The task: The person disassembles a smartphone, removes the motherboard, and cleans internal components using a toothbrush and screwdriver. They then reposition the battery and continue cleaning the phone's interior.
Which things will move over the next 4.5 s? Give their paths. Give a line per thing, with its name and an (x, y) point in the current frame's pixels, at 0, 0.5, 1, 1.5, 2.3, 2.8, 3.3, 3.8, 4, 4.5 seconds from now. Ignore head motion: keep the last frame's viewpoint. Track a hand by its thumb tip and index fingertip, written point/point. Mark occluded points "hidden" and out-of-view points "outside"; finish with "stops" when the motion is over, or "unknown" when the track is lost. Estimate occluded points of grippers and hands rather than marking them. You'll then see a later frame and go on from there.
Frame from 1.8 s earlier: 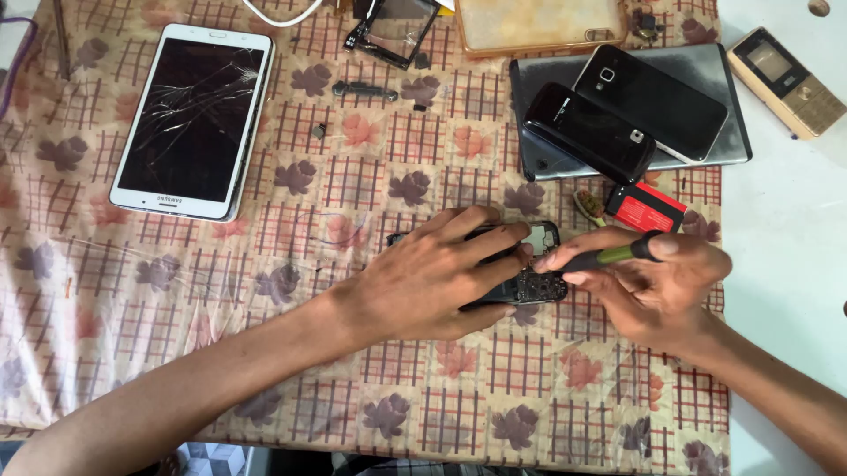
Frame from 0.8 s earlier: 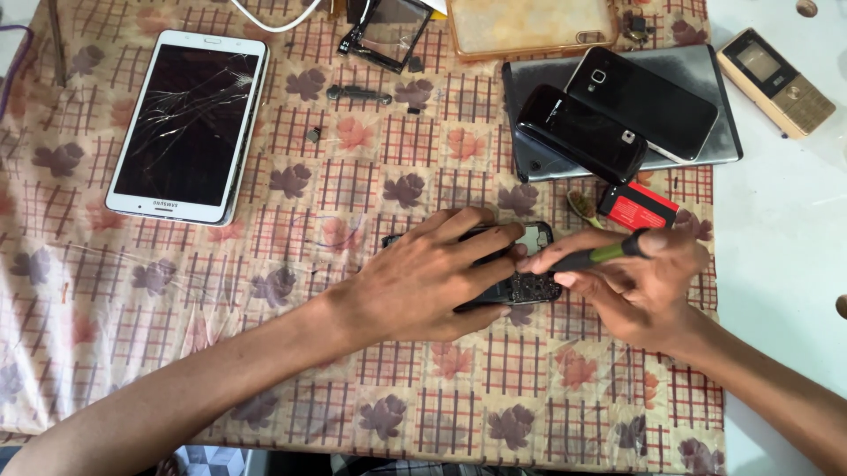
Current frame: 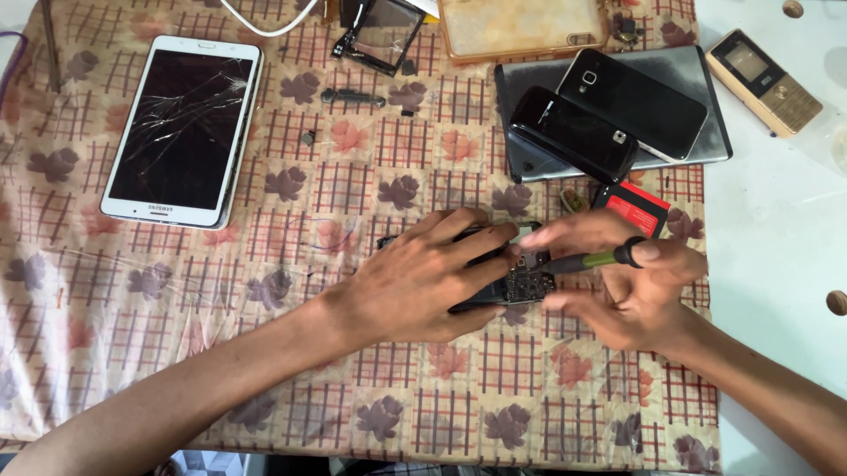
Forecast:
black and green screwdriver: (590, 260) (595, 260) (587, 254) (578, 274) (600, 251) (588, 277) (588, 255) (593, 252) (593, 249) (586, 260)
left hand: (490, 310)/(503, 260) (490, 312)/(506, 259) (490, 313)/(505, 261) (489, 311)/(505, 259) (490, 312)/(503, 259) (489, 312)/(503, 259) (492, 309)/(509, 257) (491, 311)/(496, 264) (492, 309)/(509, 277) (495, 314)/(507, 292)
right hand: (553, 295)/(623, 251) (567, 264)/(625, 226) (559, 280)/(629, 237) (538, 298)/(600, 257) (573, 260)/(646, 235) (576, 276)/(625, 278) (558, 267)/(636, 225) (565, 265)/(624, 233) (552, 265)/(630, 226) (559, 290)/(621, 250)

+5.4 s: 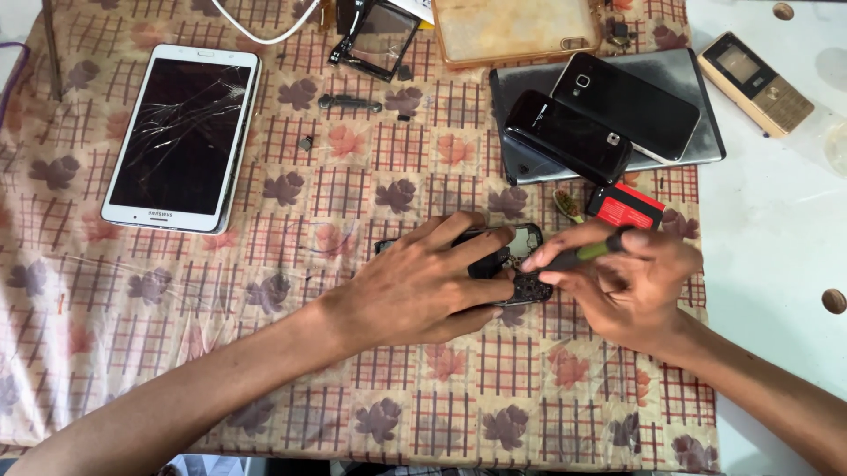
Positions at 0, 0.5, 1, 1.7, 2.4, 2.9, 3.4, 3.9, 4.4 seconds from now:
black and green screwdriver: (586, 253) (602, 251) (563, 267) (536, 291) (596, 220) (541, 186) (537, 194) (539, 249) (586, 206)
left hand: (488, 316)/(499, 291) (490, 315)/(500, 290) (487, 314)/(499, 288) (491, 315)/(499, 286) (489, 315)/(506, 277) (482, 243)/(479, 229) (469, 215)/(482, 210) (471, 250)/(482, 236) (477, 263)/(491, 245)
right hand: (548, 268)/(620, 236) (577, 258)/(640, 229) (553, 271)/(548, 251) (563, 274)/(537, 267) (570, 235)/(583, 233) (506, 210)/(505, 216) (499, 204)/(497, 201) (510, 222)/(502, 220) (532, 224)/(534, 226)

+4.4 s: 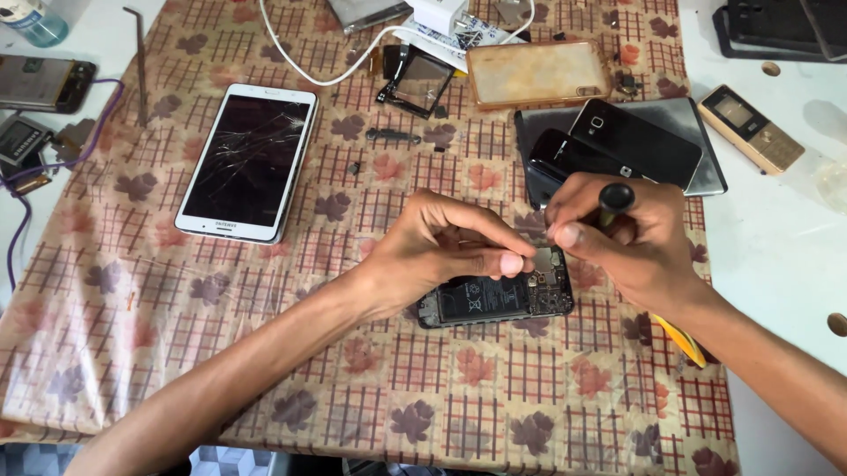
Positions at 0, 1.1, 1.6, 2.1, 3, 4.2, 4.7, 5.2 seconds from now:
black and green screwdriver: (609, 216) (643, 195) (586, 197) (662, 291) (659, 289) (690, 276) (645, 335) (647, 309)
left hand: (508, 266)/(521, 249) (461, 191)/(462, 196) (430, 193)/(446, 189) (510, 303)/(499, 236) (501, 329)/(503, 241) stops
right hand: (559, 232)/(560, 235) (620, 199)/(596, 205) (555, 218)/(562, 223) (642, 301)/(635, 285) (646, 292)/(637, 277) (697, 285)/(689, 269) (627, 338)/(626, 320) (638, 311)/(632, 295)

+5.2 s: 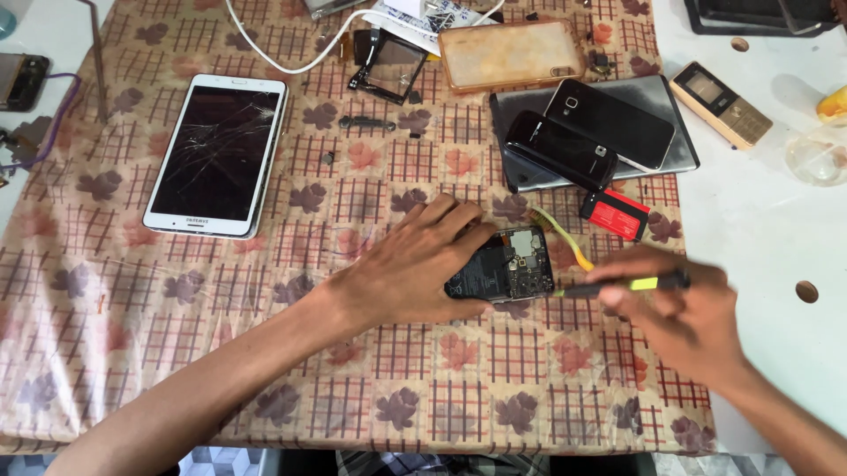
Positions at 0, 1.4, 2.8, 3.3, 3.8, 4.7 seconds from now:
black and green screwdriver: (619, 286) (672, 300) (611, 235) (630, 247) (614, 237) (602, 220)
opened black smartphone: (475, 268) (493, 276) (481, 274) stops
left hand: (480, 312)/(482, 228) (463, 283)/(497, 256) (476, 318)/(478, 231) (483, 320)/(485, 224) (483, 321)/(484, 229) (515, 304)/(489, 242)
right hand: (610, 288)/(604, 273) (654, 299)/(659, 282) (603, 230)/(599, 219) (614, 247)/(621, 229) (600, 235)/(603, 225) (591, 219)/(589, 215)

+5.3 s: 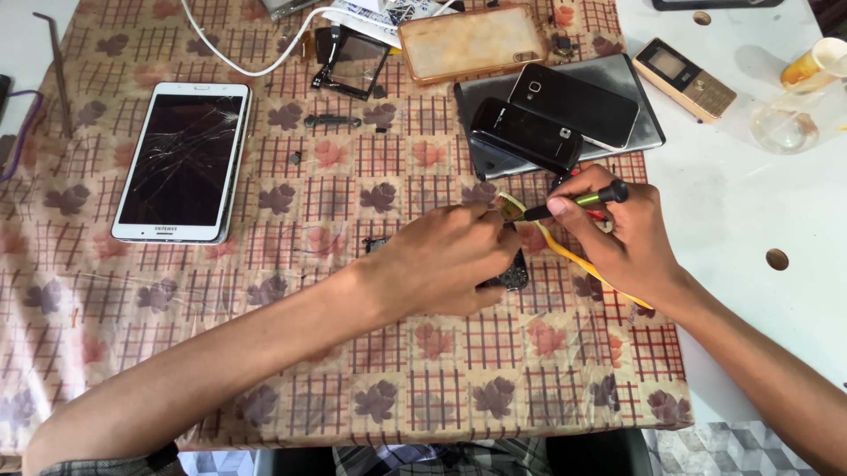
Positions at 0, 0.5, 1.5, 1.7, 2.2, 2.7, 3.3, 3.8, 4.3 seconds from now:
black and green screwdriver: (569, 204) (627, 183) (577, 231) (577, 255) (547, 248) (540, 258) (519, 251) (528, 261) (514, 280)
phone motherboard: (511, 267) (491, 250) (447, 211) (438, 210) (442, 202) (440, 199) (439, 196) (441, 200) (438, 203)
left hand: (500, 284)/(481, 236) (498, 242)/(501, 226) (460, 196)/(468, 203) (459, 190)/(463, 198) (448, 183)/(491, 176) (443, 178)/(495, 181) (444, 178)/(498, 180) (444, 186)/(494, 180) (436, 172)/(495, 168)
right hand: (555, 202)/(561, 202) (615, 176)/(614, 174) (574, 250)/(572, 223) (561, 262)/(570, 241) (531, 258)/(528, 230) (531, 265)/(524, 246) (521, 270)/(510, 253) (523, 284)/(513, 267) (512, 295)/(499, 274)

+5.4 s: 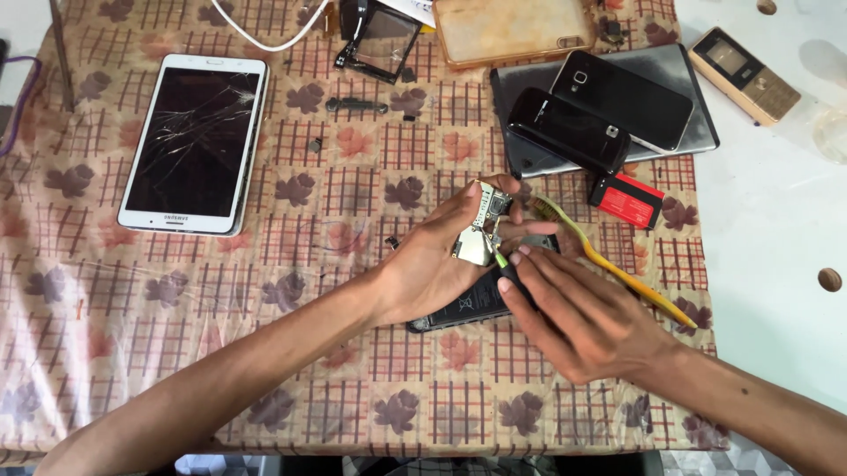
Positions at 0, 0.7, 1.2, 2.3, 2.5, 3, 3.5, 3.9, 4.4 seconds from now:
black and green screwdriver: (519, 284) (541, 309) (544, 303) (556, 279) (572, 287) (573, 312) (585, 312) (573, 298) (518, 307)
phone motherboard: (482, 223) (486, 236) (483, 242) (488, 260) (489, 238) (491, 245) (474, 234) (478, 242) (491, 252)
left hand: (469, 185)/(524, 198) (470, 191)/(535, 200) (474, 193)/(537, 219) (489, 211)/(545, 236) (467, 193)/(529, 208) (488, 213)/(535, 199) (466, 193)/(518, 213) (475, 199)/(532, 221) (486, 199)/(540, 242)
right hand: (518, 304)/(507, 282) (524, 319)/(518, 292) (539, 312)/(523, 295) (553, 293)/(538, 279) (563, 296)/(557, 276) (556, 312)/(560, 303) (575, 320)/(576, 304) (579, 307)/(569, 294) (540, 323)/(527, 301)

